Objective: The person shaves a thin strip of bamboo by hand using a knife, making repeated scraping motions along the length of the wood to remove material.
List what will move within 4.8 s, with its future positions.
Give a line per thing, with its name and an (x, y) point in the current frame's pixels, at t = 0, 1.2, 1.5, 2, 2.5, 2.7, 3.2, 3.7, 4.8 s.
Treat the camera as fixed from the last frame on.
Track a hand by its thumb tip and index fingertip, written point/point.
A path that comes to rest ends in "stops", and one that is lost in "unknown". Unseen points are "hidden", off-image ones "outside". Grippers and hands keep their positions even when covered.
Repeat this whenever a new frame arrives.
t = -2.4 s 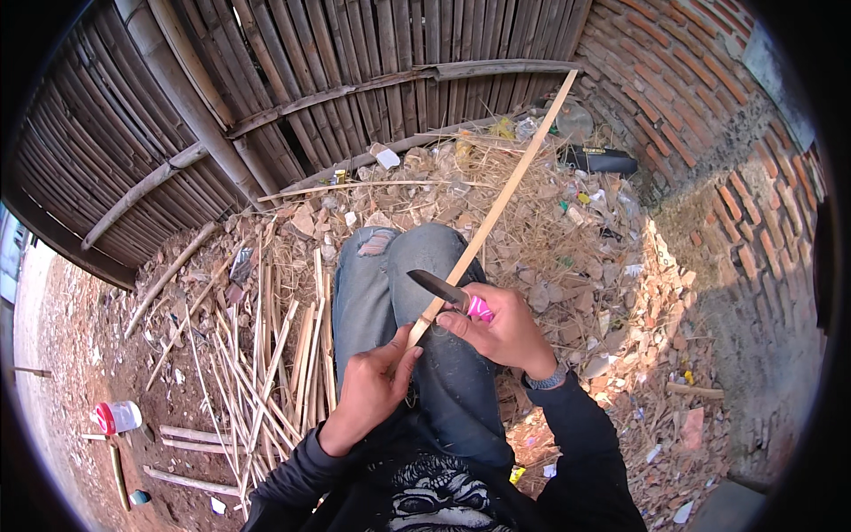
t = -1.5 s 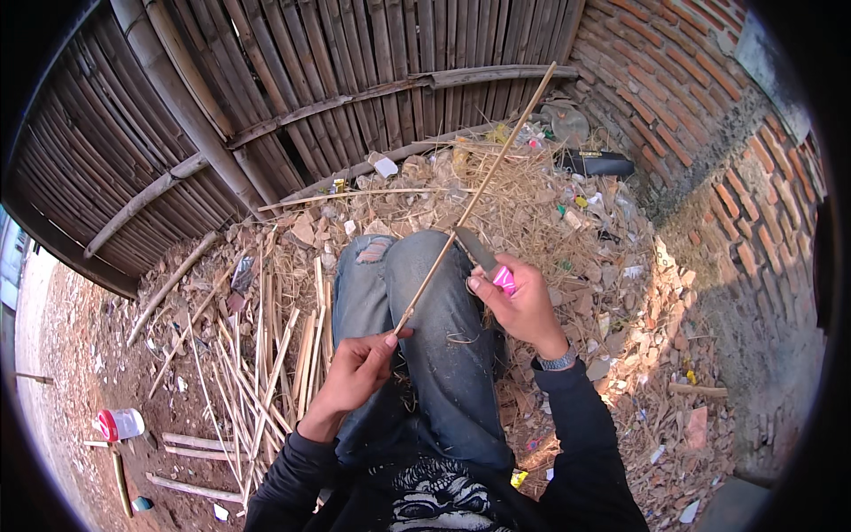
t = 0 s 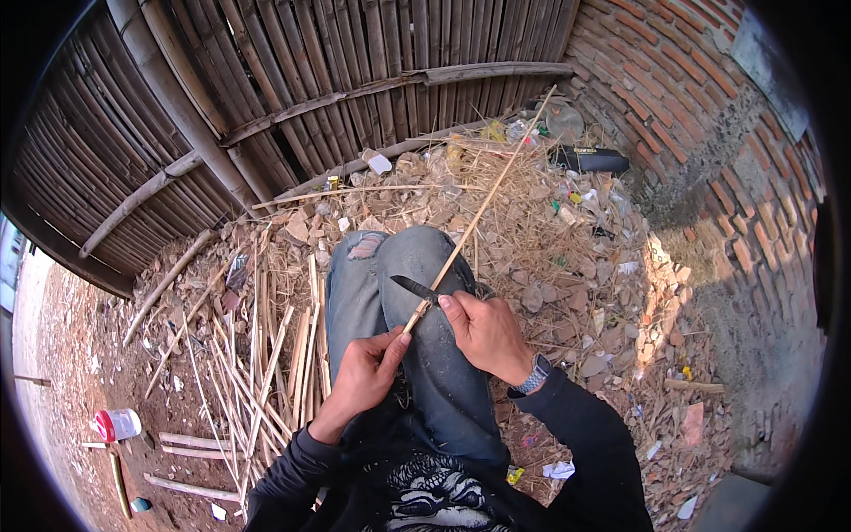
thin bamboo strip: (459, 247) (456, 264) (462, 252) (458, 255) (458, 253) (459, 252) (456, 246) (463, 246) (427, 223)
knife with pink handle: (436, 298) (497, 231) (432, 309) (452, 264) (496, 209) (450, 264) (450, 264) (441, 288) (469, 302)
left hand: (406, 336)/(402, 353) (395, 354)/(397, 373) (406, 344)/(411, 345) (397, 358)/(397, 345) (399, 355)/(396, 343) (400, 355)/(397, 344) (394, 346)/(411, 346) (402, 342)/(417, 345) (379, 334)/(399, 332)
right hand: (446, 300)/(460, 317) (501, 232)/(508, 258) (445, 303)/(460, 323) (467, 255)/(475, 274) (496, 213)/(504, 239) (467, 251)/(481, 275) (465, 260)/(476, 282) (457, 279)/(473, 303) (449, 313)/(465, 324)

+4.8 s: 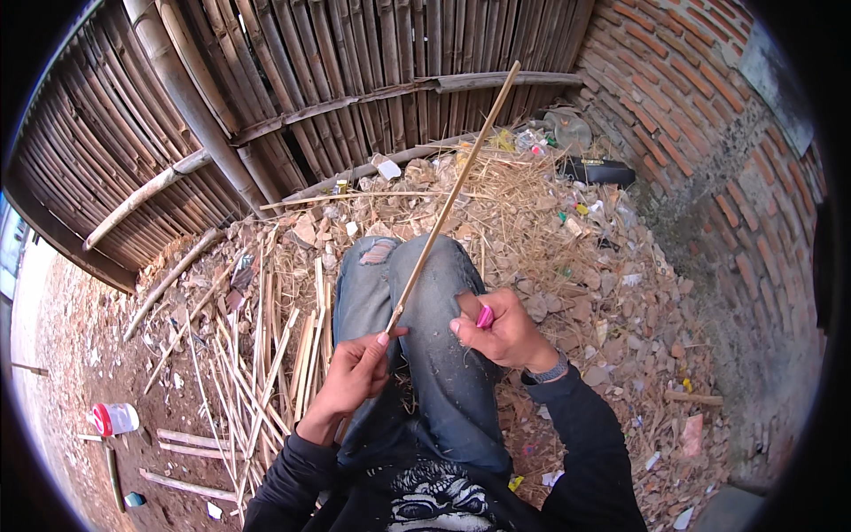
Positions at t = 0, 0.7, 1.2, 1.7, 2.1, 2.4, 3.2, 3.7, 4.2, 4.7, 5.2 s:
thin bamboo strip: (436, 231) (460, 258) (463, 261) (454, 279) (447, 287) (442, 284) (448, 275) (431, 314) (447, 299) (443, 305) (433, 313)
knife with pink handle: (477, 311) (489, 234) (527, 190) (565, 183) (561, 190) (514, 217) (467, 303) (503, 218) (449, 333) (522, 209) (462, 289)
left hand: (387, 341)/(406, 339) (395, 365)/(413, 364) (375, 382)/(395, 383) (330, 393)/(343, 412) (314, 395)/(314, 414) (325, 393)/(326, 411) (374, 371)/(383, 398) (340, 420)/(344, 445) (370, 405)/(378, 429) (343, 424)/(351, 447) (335, 433)/(341, 455)
right hand: (457, 321)/(473, 333) (461, 245)/(475, 248) (505, 190)/(510, 221) (543, 175)/(542, 203) (555, 186)/(556, 205) (521, 216)/(517, 233) (465, 313)/(482, 316) (499, 224)/(515, 249) (445, 336)/(478, 344) (518, 211)/(537, 242) (458, 295)/(489, 308)

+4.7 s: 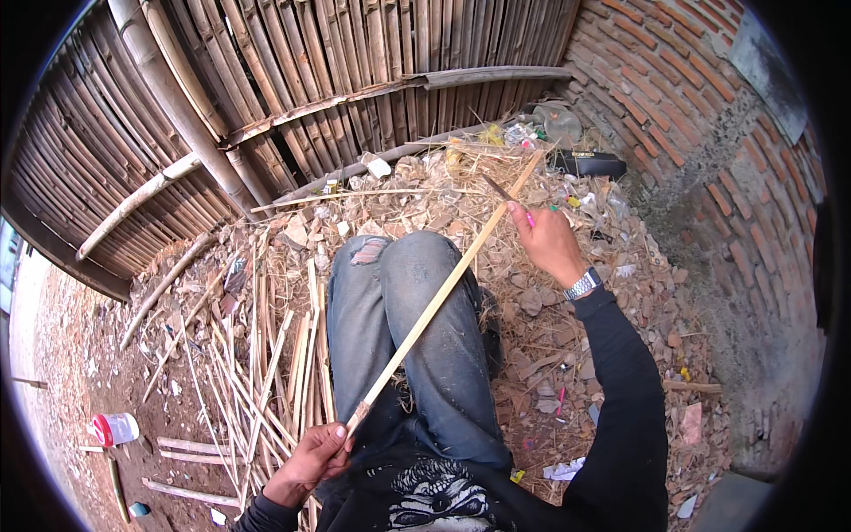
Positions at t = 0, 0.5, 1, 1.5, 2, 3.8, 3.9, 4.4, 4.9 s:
thin bamboo strip: (437, 302) (428, 310) (419, 319) (413, 320) (432, 312) (424, 295) (434, 294) (221, 278) (403, 306)
knife with pink handle: (513, 203) (456, 285) (522, 165) (544, 176) (514, 201) (501, 236) (571, 193) (494, 265) (578, 230)
left hand: (342, 424)/(350, 447) (334, 433)/(340, 456) (313, 446)/(320, 466) (307, 449)/(309, 469) (311, 444)/(315, 465) (312, 429)/(308, 433) (317, 423)/(312, 424) (234, 279)/(251, 261) (392, 339)/(411, 327)
right hand: (509, 206)/(530, 236) (452, 291)/(483, 303) (518, 171)/(533, 204) (539, 178)/(555, 212) (497, 210)/(532, 233) (496, 243)/(515, 265) (561, 193)/(568, 221) (448, 274)/(476, 272) (524, 229)/(549, 253)

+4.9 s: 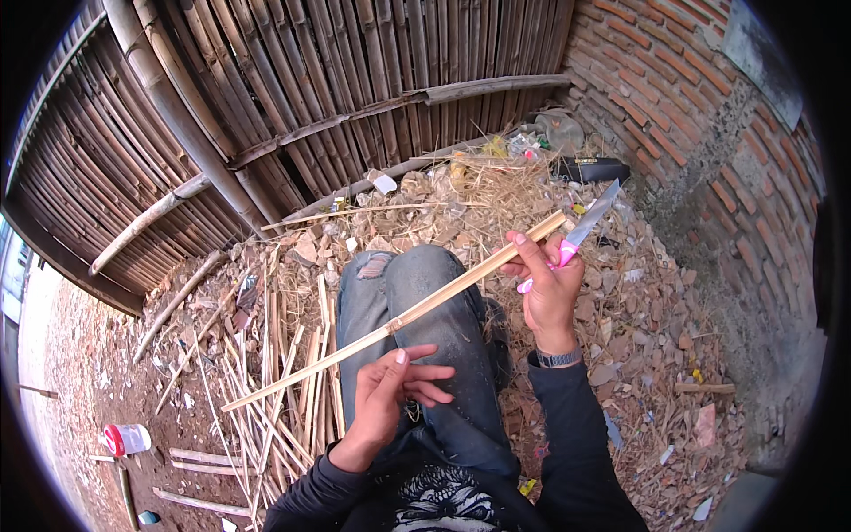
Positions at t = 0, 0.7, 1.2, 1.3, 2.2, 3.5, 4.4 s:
thin bamboo strip: (406, 318) (424, 347) (414, 361) (413, 362) (416, 363) (410, 358) (389, 400)
knife with pink handle: (576, 237) (450, 328) (459, 283) (469, 262) (444, 340) (447, 322) (480, 239)
left hand: (395, 349)/(414, 338) (418, 365)/(424, 383) (407, 377)/(411, 397) (404, 378)/(408, 399) (402, 370)/(401, 396) (392, 382)/(388, 414) (373, 411)/(369, 444)
right hand: (522, 238)/(547, 261) (442, 335)/(472, 345) (453, 290)/(485, 294) (459, 273)/(489, 278) (440, 342)/(472, 345) (450, 315)/(481, 320) (462, 262)/(491, 273)

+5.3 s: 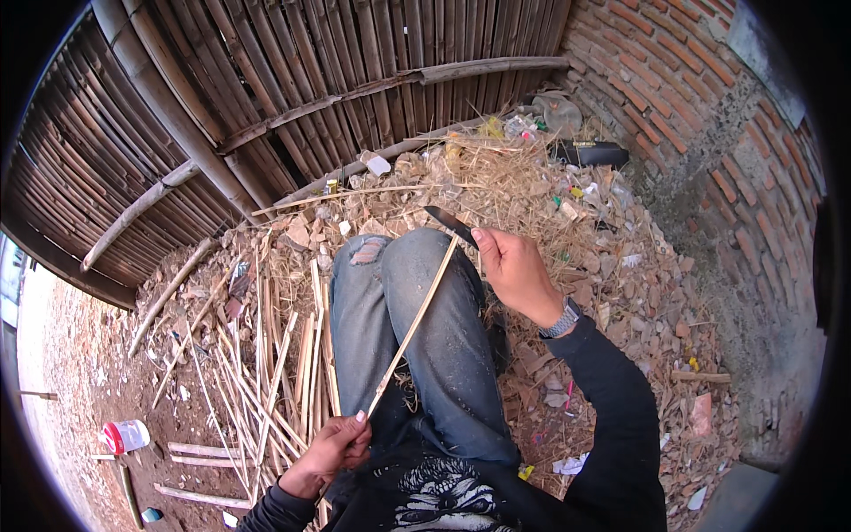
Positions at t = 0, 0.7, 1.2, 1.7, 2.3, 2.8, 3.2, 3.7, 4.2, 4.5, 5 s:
thin bamboo strip: (378, 395) (387, 374) (399, 362) (419, 330) (424, 325) (416, 329) (422, 328) (394, 377) (391, 378) (390, 384) (388, 384)
knife with pink handle: (471, 237) (483, 210) (467, 248) (470, 299) (446, 298) (496, 240) (449, 308) (549, 194) (501, 214) (497, 209) (490, 225)
left hand: (359, 412)/(354, 443) (373, 392)/(365, 422) (387, 374)/(377, 408) (403, 347)/(397, 381) (414, 349)/(414, 372) (402, 340)/(403, 374) (410, 347)/(411, 377) (381, 393)/(380, 423) (375, 392)/(369, 422) (374, 397)/(362, 428) (371, 396)/(363, 428)
right hand: (476, 236)/(486, 254) (489, 209)/(492, 226) (476, 250)/(481, 268) (471, 294)/(484, 321) (431, 317)/(444, 311) (481, 264)/(490, 264) (447, 318)/(470, 314) (544, 196)/(549, 219) (472, 234)/(470, 225) (479, 213)/(482, 234) (477, 240)/(509, 261)

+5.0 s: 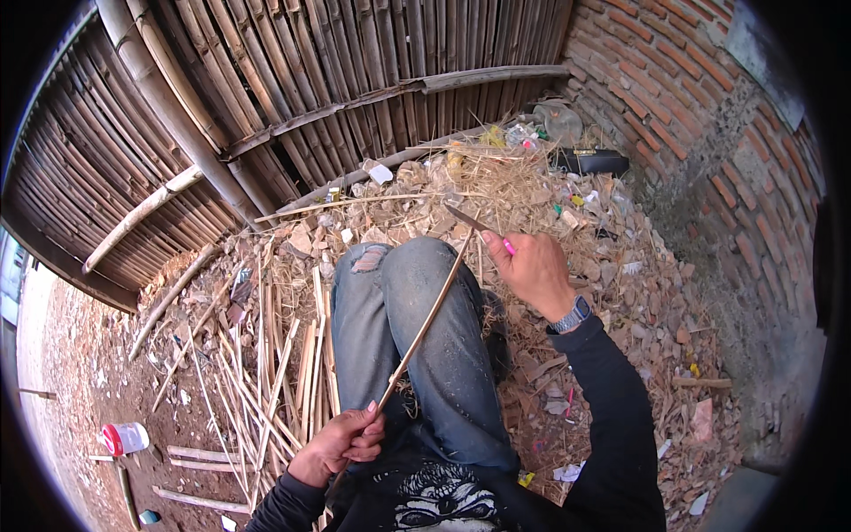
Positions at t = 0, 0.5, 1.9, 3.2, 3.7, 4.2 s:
thin bamboo strip: (388, 391) (389, 391) (399, 361) (416, 335) stops
knife with pink handle: (491, 234) (464, 284) (482, 254) (489, 263) (488, 268) (453, 304)
left hand: (372, 403)/(363, 434) (376, 404)/(366, 434) (382, 382)/(369, 401) (403, 354)/(390, 373) (409, 350)/(394, 371) (411, 354)/(398, 365)
right hand: (478, 249)/(510, 269) (465, 277)/(498, 285) (488, 257)/(494, 269) (483, 278)/(490, 296) (481, 284)/(490, 300) (442, 318)/(458, 317)

